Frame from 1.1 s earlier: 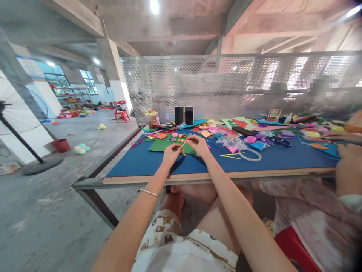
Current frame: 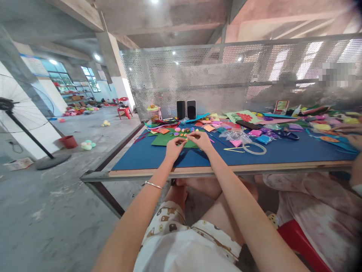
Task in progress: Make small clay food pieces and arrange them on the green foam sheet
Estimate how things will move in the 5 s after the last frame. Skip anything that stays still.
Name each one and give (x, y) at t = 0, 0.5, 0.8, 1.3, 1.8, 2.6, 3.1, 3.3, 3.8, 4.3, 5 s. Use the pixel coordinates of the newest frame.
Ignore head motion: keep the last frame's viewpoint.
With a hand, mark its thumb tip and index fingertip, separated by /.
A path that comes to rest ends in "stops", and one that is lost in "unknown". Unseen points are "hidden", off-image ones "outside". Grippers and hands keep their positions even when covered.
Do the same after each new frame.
left hand: (187, 141)/(187, 142) (184, 139)/(183, 140) (186, 141)/(185, 142) (189, 141)/(187, 141) (187, 141)/(181, 141) (183, 138)/(183, 139) (180, 137)/(181, 138) (182, 137)/(182, 138) (186, 140)/(183, 138) (186, 140)/(183, 138) (182, 138)/(181, 137)

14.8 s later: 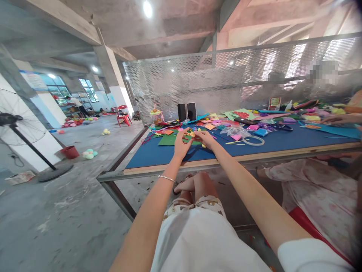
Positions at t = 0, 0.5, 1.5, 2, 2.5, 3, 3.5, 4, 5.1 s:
left hand: (193, 139)/(189, 129) (193, 140)/(192, 136) (191, 136)/(191, 138) (188, 135)/(188, 136) (189, 136)/(189, 136) (186, 135)/(186, 134) (189, 135)/(189, 136) (186, 135)/(186, 135) (189, 136)/(190, 137)
right hand: (194, 132)/(192, 137) (195, 131)/(193, 134) (191, 136)/(191, 138) (190, 140)/(191, 140) (190, 139)/(191, 140) stops

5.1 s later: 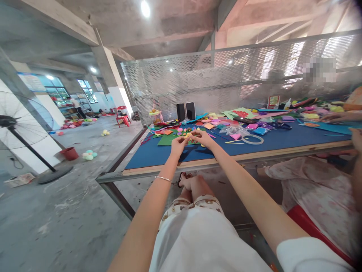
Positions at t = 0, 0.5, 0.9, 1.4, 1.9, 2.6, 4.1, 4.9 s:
pale orange clay piece: (188, 136) (189, 134) (188, 137) (190, 136) (190, 137) (181, 147) hidden hidden
small yellow clay ball: (203, 145) (203, 145) (203, 145) (203, 145) (203, 145) (203, 145) (214, 140) (219, 147)
left hand: (188, 136)/(189, 137) (184, 135)/(184, 135) (185, 136)/(185, 135) (190, 137)/(189, 136) (188, 137)/(188, 137) (181, 148)/(182, 147) (193, 155)/(195, 153) (205, 149)/(202, 142)
right hand: (189, 137)/(189, 136) (193, 131)/(193, 132) (189, 138)/(190, 137) (191, 135)/(193, 136) (189, 137)/(188, 136) (194, 131)/(193, 132) (214, 139)/(210, 139) (216, 135)/(213, 137)

